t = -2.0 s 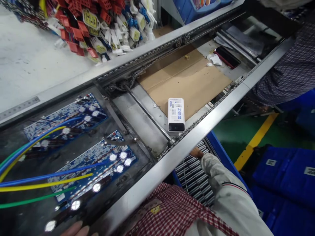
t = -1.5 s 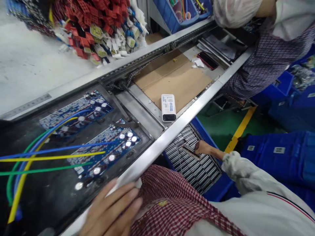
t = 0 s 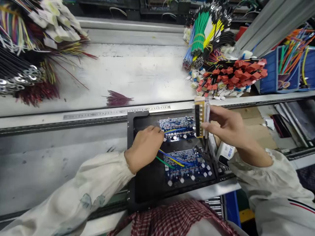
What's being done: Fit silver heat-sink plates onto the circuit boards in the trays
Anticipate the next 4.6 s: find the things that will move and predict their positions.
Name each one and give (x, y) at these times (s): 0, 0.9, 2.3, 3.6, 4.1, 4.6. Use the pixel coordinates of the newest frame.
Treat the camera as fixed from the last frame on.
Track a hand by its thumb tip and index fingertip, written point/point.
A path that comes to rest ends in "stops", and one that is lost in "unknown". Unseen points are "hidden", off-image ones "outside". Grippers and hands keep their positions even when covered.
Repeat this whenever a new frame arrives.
silver heat-sink plate: (202, 119) (169, 130) (172, 130) (176, 127) stops
blue, yellow and green wire bundle: (164, 132) hidden (162, 134) (157, 133) (138, 161) (139, 160)
left hand: (155, 138)/(160, 139) (152, 136)/(156, 140) (154, 135)/(158, 139) (152, 135)/(170, 126) stops
right hand: (201, 124)/(196, 107) (176, 131)/(168, 124) (180, 129)/(170, 126) (193, 130)/(186, 119) (191, 130)/(186, 122) (195, 120)/(191, 122)

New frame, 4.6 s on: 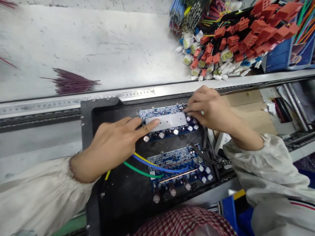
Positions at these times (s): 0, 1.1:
right hand: (190, 108)/(185, 111) (189, 125)/(171, 124)

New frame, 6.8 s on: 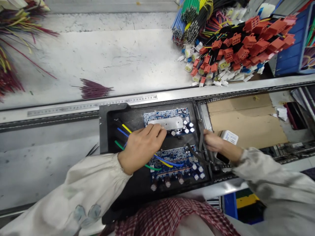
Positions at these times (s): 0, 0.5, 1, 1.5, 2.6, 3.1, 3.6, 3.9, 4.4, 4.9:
silver heat-sink plate: hidden hidden hidden hidden hidden hidden (230, 195) (283, 229) (285, 205) (162, 199)
blue, yellow and green wire bundle: (125, 136) (141, 158) (133, 162) (125, 166) hidden hidden (127, 152) (127, 155) (127, 157) (123, 160)
left hand: (157, 131)/(161, 132) (151, 158)/(160, 150) (142, 165)/(151, 165) (146, 179)/(150, 172) unknown
right hand: (195, 130)/(192, 132) (158, 167)/(161, 163) (164, 175)/(166, 169) (164, 175)/(164, 176) unknown

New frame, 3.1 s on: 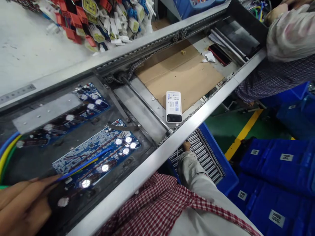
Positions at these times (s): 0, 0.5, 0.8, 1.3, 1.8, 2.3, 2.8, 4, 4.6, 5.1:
silver heat-sink plate: hidden (206, 151) (240, 149) (162, 114) outside (53, 188) (50, 185) (69, 178) (62, 175) (75, 170)

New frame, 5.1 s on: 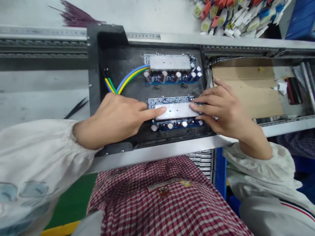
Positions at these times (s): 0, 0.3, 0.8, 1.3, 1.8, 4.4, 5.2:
blue, yellow and green wire bundle: (113, 90) (112, 90) (112, 92) (113, 93) (115, 93) (118, 88) (124, 98)
left hand: (144, 112)/(162, 112) (141, 114)/(162, 113) (140, 115)/(164, 113) (145, 116)/(165, 113) (142, 115)/(166, 115) (147, 125)/(162, 117) (163, 122)/(170, 114)
right hand: (199, 115)/(190, 109) (195, 119)/(189, 111) (195, 119)/(184, 113) (202, 117)/(191, 111) (213, 114)/(201, 118) (196, 114)/(188, 108) (193, 117)/(192, 113)

